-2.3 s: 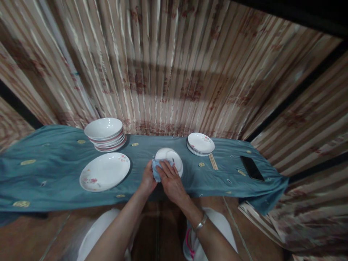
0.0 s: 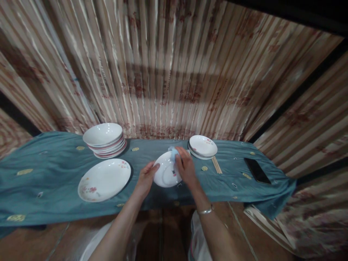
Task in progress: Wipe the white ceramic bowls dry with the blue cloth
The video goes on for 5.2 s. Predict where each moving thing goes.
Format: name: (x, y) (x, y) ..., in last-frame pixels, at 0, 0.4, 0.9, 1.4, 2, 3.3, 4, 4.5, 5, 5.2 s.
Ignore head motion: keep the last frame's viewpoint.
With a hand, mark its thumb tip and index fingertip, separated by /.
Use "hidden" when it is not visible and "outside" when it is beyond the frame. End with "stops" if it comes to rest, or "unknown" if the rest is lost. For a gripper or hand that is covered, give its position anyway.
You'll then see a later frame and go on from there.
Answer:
small white floral bowl: (168, 170) (166, 172) (166, 169) (174, 164) (165, 165) (161, 165) (159, 167) (165, 163) (164, 167) (163, 166)
light blue cloth: (174, 154) (168, 156) (182, 172) (191, 156) (172, 151) (175, 162) (160, 178) (153, 168) (165, 152) (170, 151)
left hand: (160, 165)/(161, 164) (160, 167)/(160, 166) (153, 166)/(152, 168) (161, 167)/(161, 167) (159, 164)/(159, 163) (151, 164)/(150, 163) (146, 166)/(149, 161) (144, 163)/(153, 161) (152, 162)/(157, 161) (151, 163)/(155, 163)
right hand: (178, 157)/(174, 149) (171, 163)/(168, 152) (184, 164)/(178, 162) (191, 151)/(188, 151) (176, 155)/(174, 145) (174, 168)/(178, 159) (161, 192)/(163, 176) (155, 180)/(151, 168) (168, 159)/(168, 149) (174, 158)/(174, 147)

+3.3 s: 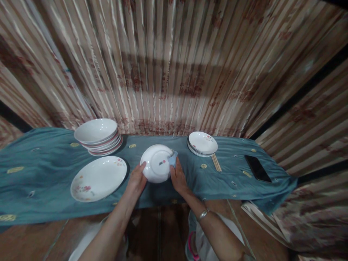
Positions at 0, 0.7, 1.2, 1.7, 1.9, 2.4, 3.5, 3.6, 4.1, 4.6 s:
small white floral bowl: (158, 163) (156, 165) (162, 161) (161, 166) (160, 165) (159, 164) (163, 162) (164, 162) (166, 159) (168, 164)
light blue cloth: (173, 159) (157, 177) (149, 166) (162, 150) (167, 149) (163, 156) (171, 156) (170, 153) (155, 164) (169, 148)
left hand: (147, 162)/(146, 161) (143, 164)/(146, 159) (140, 161)/(150, 159) (148, 161)/(154, 159) (147, 161)/(152, 161) (144, 162)/(150, 159) (150, 160)/(154, 159) (151, 161)/(156, 159) (151, 162)/(153, 162) (157, 161)/(159, 159)
right hand: (172, 166)/(176, 157) (158, 191)/(160, 174) (151, 179)/(147, 166) (165, 158)/(165, 146) (171, 157)/(172, 145) (160, 169)/(166, 154) (172, 166)/(175, 152) (171, 163)/(174, 150) (155, 179)/(151, 166) (172, 156)/(171, 145)

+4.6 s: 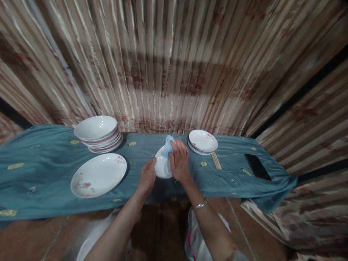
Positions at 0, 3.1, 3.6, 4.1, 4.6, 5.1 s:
small white floral bowl: (167, 161) hidden hidden (156, 155) (161, 154) (168, 159)
light blue cloth: (169, 146) (176, 151) (172, 162) (157, 178) (157, 180) (181, 161)
right hand: (172, 154)/(171, 142) (178, 155)/(179, 146) (172, 165)/(174, 159) (155, 177)/(155, 178) (157, 177)/(157, 178) (183, 159)/(183, 162)

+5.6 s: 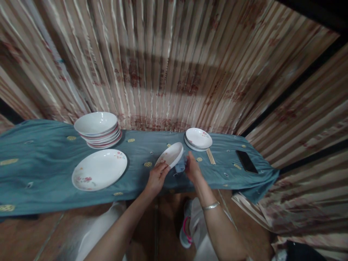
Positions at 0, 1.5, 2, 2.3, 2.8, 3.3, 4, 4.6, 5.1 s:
small white floral bowl: (170, 157) (171, 164) stops
light blue cloth: hidden (176, 160) (163, 155) (157, 160) (168, 172) (184, 159) (166, 150) (158, 165) (175, 171)
left hand: (169, 167)/(169, 172) (162, 171)/(161, 161) (162, 172)/(161, 160) (162, 171)/(162, 163) (161, 169)/(159, 161) stops

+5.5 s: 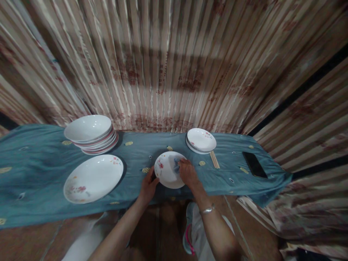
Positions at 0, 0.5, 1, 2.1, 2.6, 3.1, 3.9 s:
light blue cloth: (177, 165) (165, 160) (158, 169) (178, 167) (164, 160) (157, 161) (185, 165)
right hand: (181, 166)/(176, 166) (170, 165)/(164, 157) (165, 177)/(154, 173) (180, 165)/(178, 166) (168, 164)/(163, 156) (159, 167)/(153, 158) (188, 173)/(183, 169)

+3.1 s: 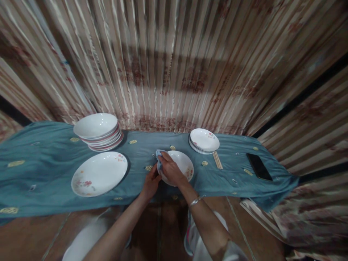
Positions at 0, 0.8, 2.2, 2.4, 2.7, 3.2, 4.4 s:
small white floral bowl: (176, 168) (176, 169) (176, 168) (176, 169) (177, 169) (177, 169) (198, 141)
light blue cloth: (160, 159) (188, 164) (166, 160) (173, 160) (179, 171) (178, 176) (209, 162)
left hand: (162, 177)/(162, 163) (165, 175)/(163, 164) (163, 174)/(162, 164) (163, 174)/(162, 164) (164, 173)/(162, 165) (165, 173)/(163, 164) (186, 146)/(181, 142)
right hand: (162, 165)/(156, 156) (191, 172)/(185, 169) (170, 165)/(165, 157) (176, 164)/(172, 159) (182, 176)/(175, 172) (183, 177)/(177, 179) (214, 157)/(207, 154)

